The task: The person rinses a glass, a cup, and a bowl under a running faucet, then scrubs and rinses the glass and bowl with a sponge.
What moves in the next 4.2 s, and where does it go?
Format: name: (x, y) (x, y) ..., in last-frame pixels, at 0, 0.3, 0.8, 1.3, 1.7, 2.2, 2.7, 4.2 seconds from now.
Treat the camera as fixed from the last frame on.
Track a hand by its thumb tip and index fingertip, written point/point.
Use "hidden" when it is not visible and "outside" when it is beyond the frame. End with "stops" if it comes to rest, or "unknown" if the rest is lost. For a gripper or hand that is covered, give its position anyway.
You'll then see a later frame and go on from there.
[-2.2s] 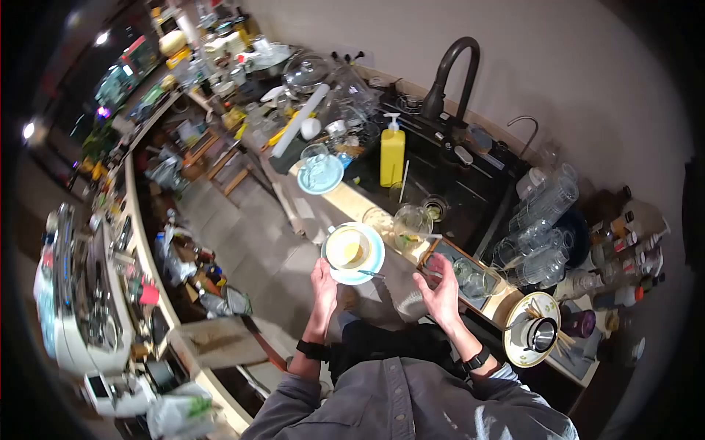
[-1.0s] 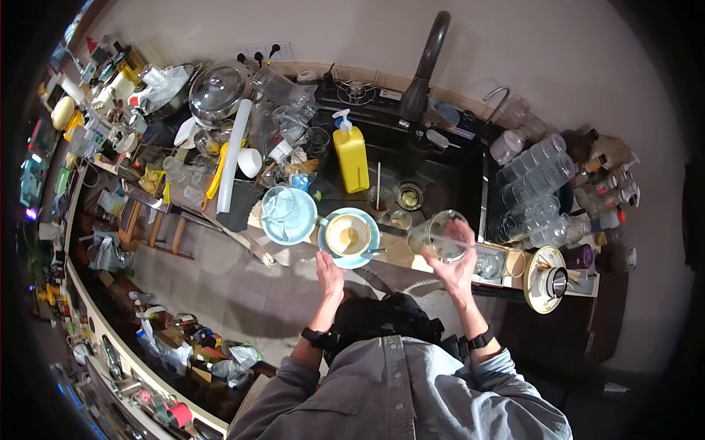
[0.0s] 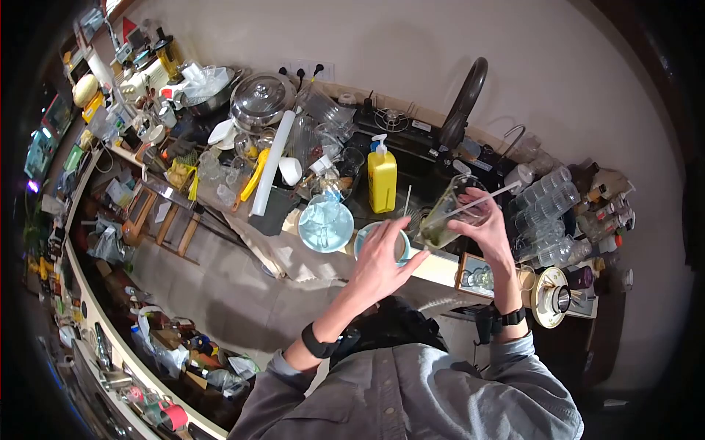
tall clear glass: (449, 211) (439, 198) (434, 174) (425, 167) (423, 181) (445, 200) (431, 181) (431, 176)
white drinking straw: (474, 203) (455, 189) (431, 154) (423, 153) (419, 161) hidden hidden hidden
left hand: (419, 250)/(407, 219) (437, 231)/(412, 185) (439, 195)/(413, 168) (437, 185)/(404, 172) (433, 180)/(409, 187) (439, 182)/(449, 197) (440, 177)/(419, 188) (439, 172)/(420, 168)
right hand: (452, 226)/(468, 192) (433, 220)/(441, 185) (452, 151)/(452, 146) (423, 151)/(419, 141) (421, 145)/(416, 134) (467, 173)/(467, 174) (458, 148)/(457, 142) (439, 159)/(442, 164)

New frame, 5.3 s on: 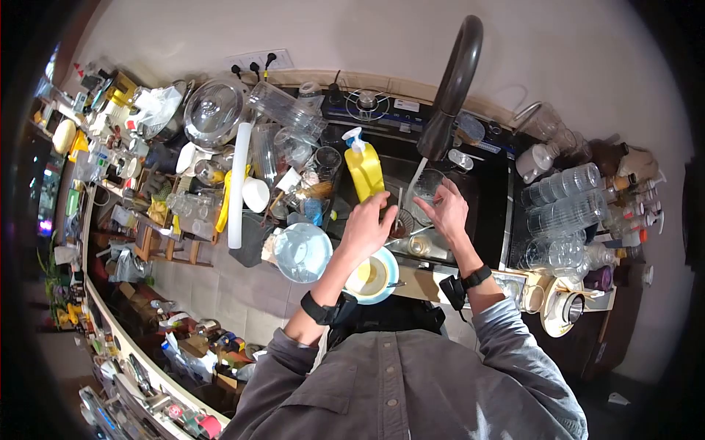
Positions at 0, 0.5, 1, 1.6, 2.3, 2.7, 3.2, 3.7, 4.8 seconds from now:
light blue coffee cup: (367, 276) hidden hidden (366, 274) (378, 268) (387, 263) (416, 206) (413, 188) (421, 196)
tall clear glass: (425, 196) (412, 216) (413, 205) (402, 205) (402, 202) (402, 201) hidden hidden hidden
left hand: (394, 209)/(386, 195) (391, 274)/(387, 248) (399, 268)/(396, 248) (378, 291)/(386, 257) (390, 258)/(387, 247) (392, 286)/(393, 235) (425, 226)/(416, 180) (396, 174)/(390, 172) (406, 188)/(401, 185)
right hand: (419, 202)/(439, 204) (406, 201)/(419, 198) (403, 203)/(412, 193) (405, 200)/(409, 190) (407, 183)/(411, 183) (410, 191)/(408, 197) (432, 197)/(420, 195) (432, 190)/(421, 185) (426, 193)/(425, 195)

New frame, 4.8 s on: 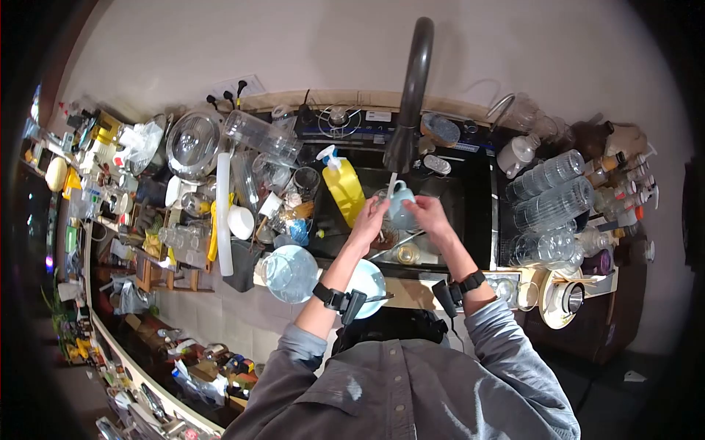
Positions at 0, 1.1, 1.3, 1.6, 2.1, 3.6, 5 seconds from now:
light blue saucer: (359, 288) (358, 286) (361, 283) (364, 271) (362, 260) (396, 202) (387, 205)
light blue coffee cup: (400, 207) (442, 246) stops
small metal spoon: (377, 298) (377, 298) (377, 298) (372, 285) hidden hidden hidden
left hand: (383, 201)/(379, 198) (354, 263)/(352, 259) (353, 260)/(351, 256) (351, 251)/(349, 246) (343, 245)/(341, 241) (376, 196)/(374, 199) (364, 197)/(363, 198)
right hand: (404, 203)/(405, 205) (433, 249)/(437, 246) (420, 235)/(428, 229) (377, 282)/(377, 273) (416, 248)/(417, 247) (417, 203)/(420, 192) (417, 247)/(420, 247)

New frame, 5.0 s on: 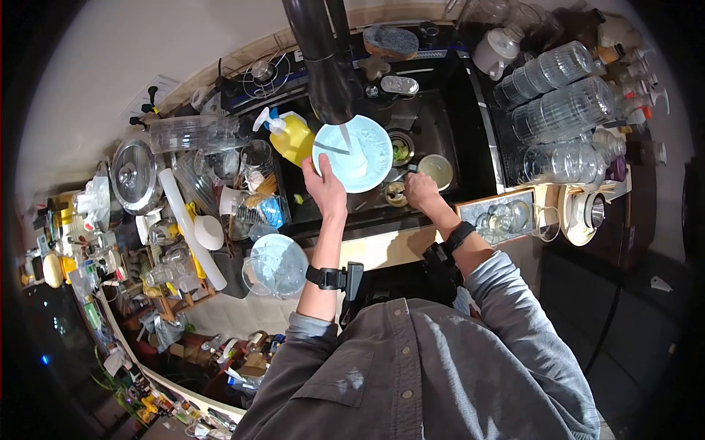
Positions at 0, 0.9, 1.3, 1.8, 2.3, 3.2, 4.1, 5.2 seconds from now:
light blue saucer: (352, 154) (349, 153) (348, 154) (351, 149) (350, 153) (357, 150) (351, 153) (377, 150)
left hand: (322, 155)/(321, 156) (317, 155)/(318, 157) (317, 156)/(317, 156) (320, 151)/(319, 149) (319, 154)/(318, 152) (331, 151)/(327, 150) (383, 171)/(366, 136) (336, 133)/(349, 138)
right hand: (406, 184)/(410, 183) (415, 184)/(422, 181) (408, 186)/(409, 183) (411, 184)/(411, 180) (406, 188)/(406, 185) (389, 138)/(391, 139) (367, 128)/(369, 123) (388, 131)/(383, 133)

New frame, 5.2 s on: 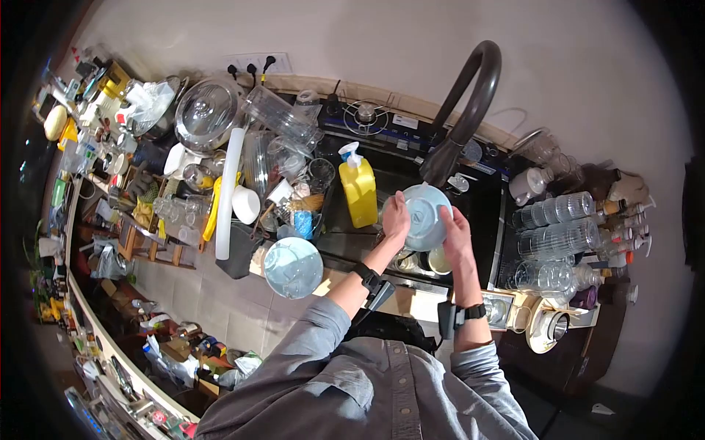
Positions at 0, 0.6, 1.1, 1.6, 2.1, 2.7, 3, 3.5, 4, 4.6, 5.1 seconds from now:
light blue saucer: (424, 218) (409, 215) (409, 220) (429, 227) (356, 264) (296, 270) stops
ribbed clear glass: hidden hidden hidden (386, 245) (386, 245) (386, 245) (386, 245) (392, 241) (385, 242) (403, 239) (406, 216)
white drinking straw: hidden hidden hidden (381, 233) (381, 233) (381, 233) (381, 233) (384, 224) (396, 223) hidden hidden
small clear glass pitcher: (285, 266) (285, 266) (285, 266) (285, 266) (258, 263) (272, 262) (282, 260) (286, 257) (282, 268) stops
left hand: (399, 191)/(401, 200) (390, 203)/(389, 211) (390, 211)/(384, 219) (342, 251)/(313, 228) (269, 279)/(249, 242) (286, 286)/(273, 246) (294, 287)/(284, 248) (325, 281)/(310, 245) (378, 264)/(379, 231) (399, 256)/(397, 225) (412, 227)/(406, 206)
right hand: (442, 208)/(435, 207) (407, 234)/(405, 219) (427, 226)/(423, 222) (444, 230)/(448, 211) (384, 260)/(383, 256) (312, 263)/(325, 262) (334, 251)/(347, 260) (375, 254)/(405, 230) (384, 256)/(410, 235) (412, 230)/(415, 229) (410, 216)/(409, 217)

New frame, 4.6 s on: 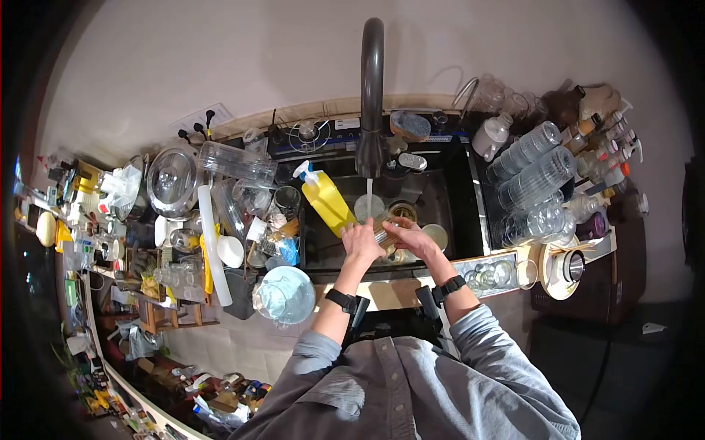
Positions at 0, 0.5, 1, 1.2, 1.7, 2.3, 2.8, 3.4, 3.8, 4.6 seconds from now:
ribbed clear glass: (381, 234) (372, 213) (356, 199) (368, 204) (368, 207) (340, 207) (358, 231) (355, 230) (351, 229) (370, 225)
blue and brown sponge: (410, 125) (410, 125) (410, 125) (410, 125) (408, 122) (416, 176) (368, 242) (364, 238) (350, 240) (403, 226)
left hand: (381, 252)/(369, 224) (379, 221)/(370, 203) (336, 205)/(349, 199) (338, 200)/(353, 198) (341, 194)/(358, 192) (358, 201)/(329, 203) (349, 218)/(354, 221) (352, 218)/(353, 221) (338, 213)/(350, 215) (386, 234)/(364, 209)
right hand: (384, 223)/(391, 221) (372, 212)/(372, 213) (359, 212)/(359, 207) (383, 203)/(382, 198) (416, 136)/(409, 117) (424, 179)/(429, 170) (368, 251)/(368, 252) (353, 252)/(343, 233) (362, 252)/(358, 248) (407, 204)/(397, 208)

